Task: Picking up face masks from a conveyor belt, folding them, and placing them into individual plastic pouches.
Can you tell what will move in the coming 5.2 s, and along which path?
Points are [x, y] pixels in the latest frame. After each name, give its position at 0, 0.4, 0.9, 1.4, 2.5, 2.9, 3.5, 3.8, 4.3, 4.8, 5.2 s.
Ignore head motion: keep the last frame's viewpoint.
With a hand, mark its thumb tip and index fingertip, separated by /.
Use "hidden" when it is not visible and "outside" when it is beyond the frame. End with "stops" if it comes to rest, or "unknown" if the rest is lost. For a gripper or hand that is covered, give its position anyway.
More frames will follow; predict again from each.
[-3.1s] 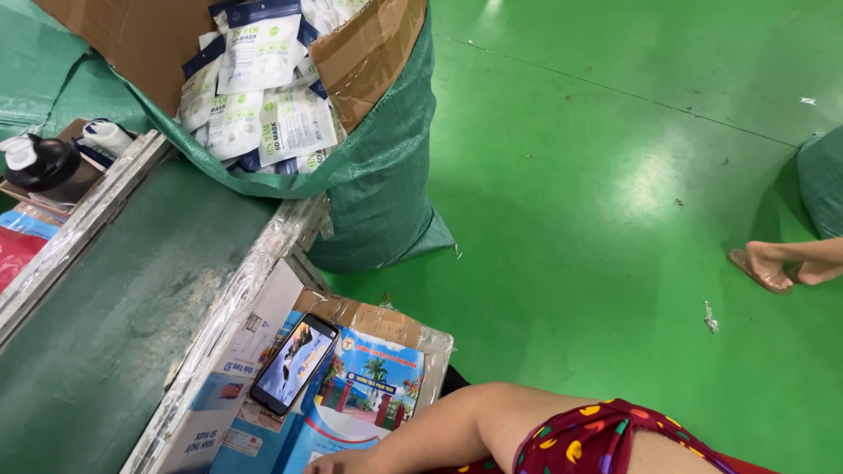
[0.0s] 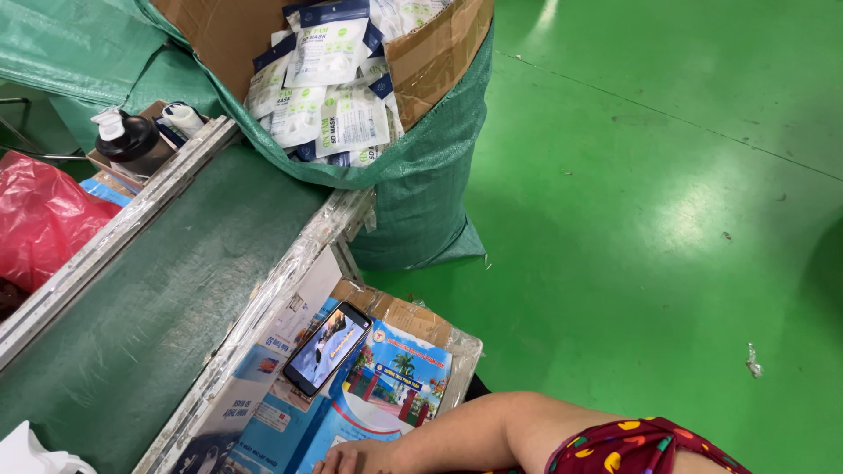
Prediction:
bunch of white face masks: [37, 456] [37, 456] [37, 456] [37, 456] outside outside outside outside outside outside outside

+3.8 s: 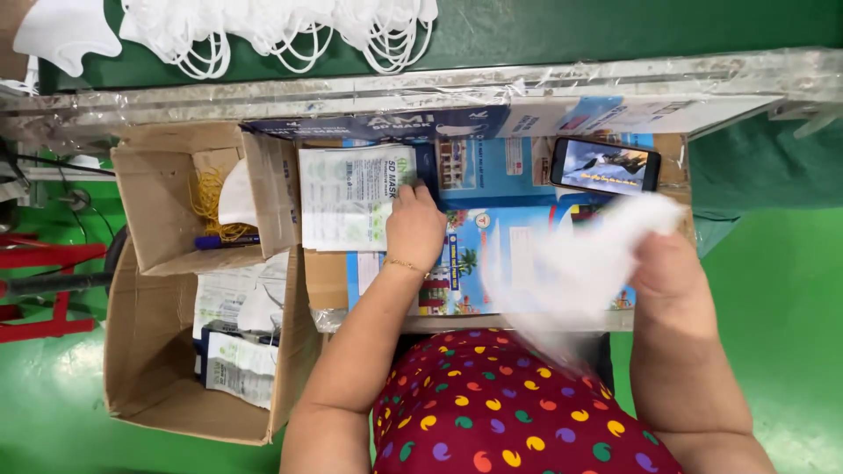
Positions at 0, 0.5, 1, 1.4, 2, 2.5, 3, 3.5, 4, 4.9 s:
bunch of white face masks: [590, 270] [486, 262] [525, 207] [503, 206] hidden hidden hidden hidden hidden hidden
bunch of white face masks: [387, 26] [387, 26] [387, 26] [387, 26] [387, 26] [387, 26] outside [538, 196] [517, 222] [695, 293]
white and navy plastic mask pouch: [366, 198] [417, 184] [462, 175] [461, 221] [484, 263] [495, 259] hidden hidden hidden hidden
left hand: [430, 204]/[421, 182] [452, 200]/[440, 203] [473, 226]/[463, 228] [470, 215]/[459, 198] [481, 240]/[479, 227] [481, 235]/[488, 228] [406, 21]/outside [501, 215]/[492, 163] [494, 240]/[511, 186] [434, 208]/[424, 182]
right hand: [612, 206]/[601, 208] [488, 259]/[492, 234] [511, 208]/[517, 196] [495, 245]/[488, 227] [508, 264]/[502, 233] [515, 246]/[517, 240] [725, 158]/[709, 137] [549, 217]/[566, 170] [494, 251]/[502, 203] [560, 234]/[549, 218]

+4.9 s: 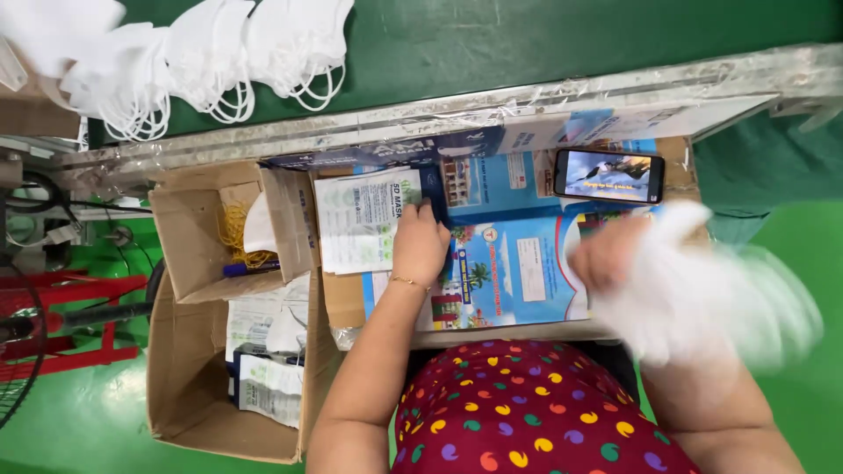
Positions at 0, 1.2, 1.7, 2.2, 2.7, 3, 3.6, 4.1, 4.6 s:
bunch of white face masks: [692, 292] [502, 226] hidden hidden hidden hidden hidden hidden hidden
bunch of white face masks: [300, 46] [300, 46] [300, 46] [300, 46] [383, 5] [505, 105] [505, 237] [503, 246] [567, 251]
white and navy plastic mask pouch: [378, 219] [444, 222] [460, 252] [480, 276] hidden hidden hidden hidden hidden
left hand: [437, 221]/[425, 197] [473, 228]/[458, 205] [479, 229]/[472, 226] [477, 245]/[472, 242] [390, 47]/outside [480, 165]/[478, 133] [483, 242]/[499, 201] [459, 241]/[464, 208] [439, 220]/[427, 207]
right hand: [559, 239]/[547, 224] [496, 248]/[489, 230] [502, 276]/[496, 261] [506, 248]/[506, 246] [729, 167]/[715, 147] [586, 195]/[610, 138] [498, 258]/[505, 219] [519, 258]/[511, 226] [578, 240]/[559, 233]

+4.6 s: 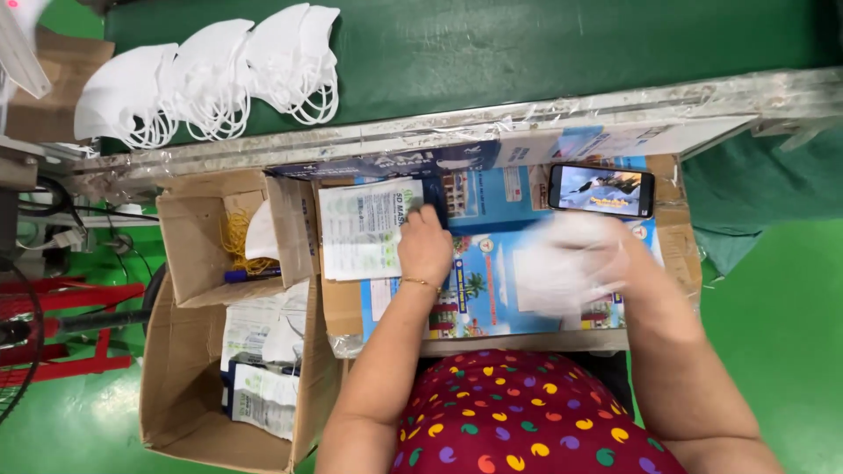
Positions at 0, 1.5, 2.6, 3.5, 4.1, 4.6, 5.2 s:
bunch of white face masks: [566, 263] [498, 244] hidden hidden hidden hidden hidden
bunch of white face masks: [295, 59] [295, 59] [295, 59] [506, 247] [525, 254] [564, 234] [499, 240]
white and navy plastic mask pouch: [378, 228] [485, 275] [807, 63] hidden hidden hidden hidden
white and navy plastic mask pouch: hidden [379, 223] [379, 223] [379, 223] [379, 223] [379, 226] [436, 215]
left hand: [442, 232]/[431, 219] [468, 233]/[462, 232] [452, 124]/[418, 71] [493, 271]/[496, 210] [441, 237]/[438, 206] [422, 219]/[411, 220] [470, 255]/[462, 249]
right hand: [577, 254]/[559, 246] [509, 273]/[497, 255] [748, 168]/[720, 153] [499, 268]/[510, 223] [533, 270]/[525, 251] [563, 233]/[562, 222] [493, 237]/[498, 222]

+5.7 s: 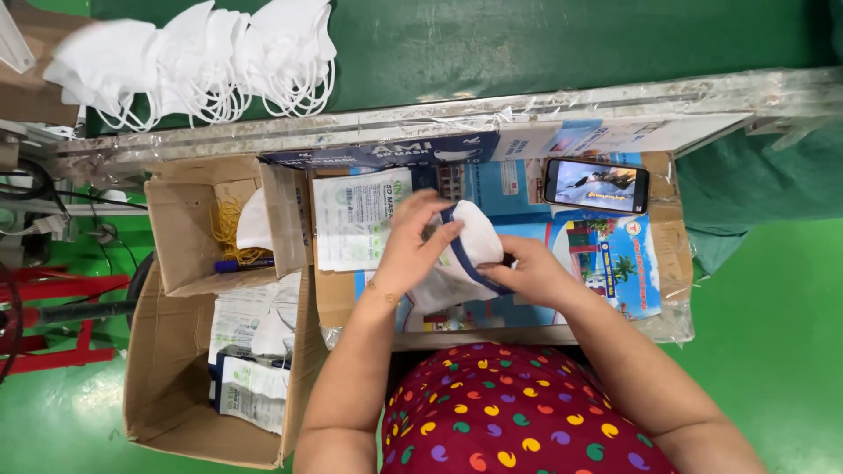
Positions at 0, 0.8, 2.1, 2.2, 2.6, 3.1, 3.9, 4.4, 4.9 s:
bunch of white face masks: [287, 55] [287, 55] [486, 224] [487, 220] [488, 234] [487, 245] [543, 221] [469, 257] [487, 233]
white and navy plastic mask pouch: [450, 267] [475, 286] hidden hidden hidden hidden hidden hidden hidden
white and navy plastic mask pouch: [369, 219] [369, 219] [369, 219] [369, 219] [369, 219] [369, 219] [370, 224] [416, 218] [463, 260]
left hand: [455, 227]/[446, 211] [483, 263]/[478, 254] [443, 237]/[429, 195] [455, 247]/[427, 186] [478, 255]/[480, 212] [470, 254]/[486, 209] [419, 219]/[411, 206] [459, 242]/[450, 237] [468, 236]/[451, 212]
right hand: [486, 273]/[481, 258] [497, 263]/[490, 253] [503, 248]/[516, 213] [506, 251]/[517, 216] [485, 264]/[497, 215] [479, 266]/[487, 227] [566, 224]/[564, 214] [482, 243]/[487, 228] [485, 266]/[480, 241]

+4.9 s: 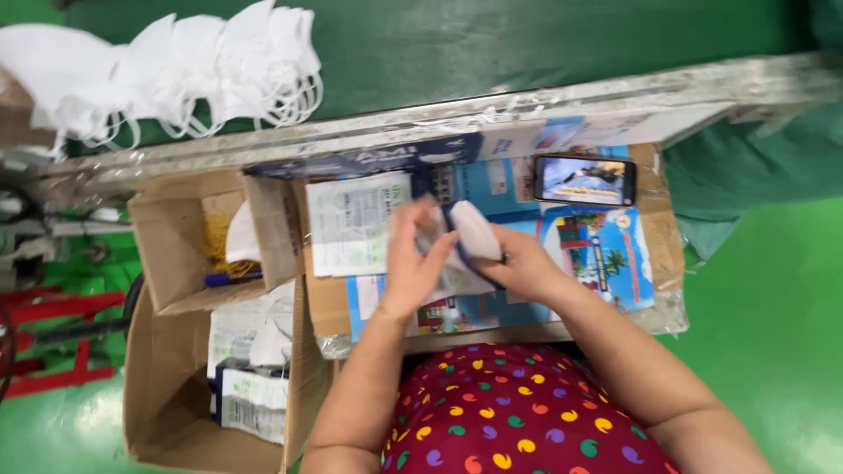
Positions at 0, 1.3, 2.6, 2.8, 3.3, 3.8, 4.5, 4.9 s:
bunch of white face masks: [270, 63] [270, 63] [491, 241] [483, 245] [670, 273] [470, 298] [479, 219] [478, 264]
white and navy plastic mask pouch: [450, 261] [479, 252] hidden hidden hidden hidden hidden hidden
white and navy plastic mask pouch: [365, 224] [365, 224] [365, 224] [365, 224] [365, 224] [381, 210] [415, 237] [438, 280]
left hand: [456, 236]/[438, 212] [445, 222]/[443, 215] [471, 259]/[479, 222] [458, 251]/[473, 209] [437, 229]/[422, 207] [430, 219]/[418, 224] [456, 236]/[451, 239] [461, 265]/[448, 255]
right hand: [476, 264]/[471, 240] [549, 236]/[540, 224] [482, 267]/[490, 220] [478, 267]/[481, 233] [550, 246]/[542, 234] [499, 274]/[493, 248] [480, 262]/[472, 244] [493, 293]/[479, 285]

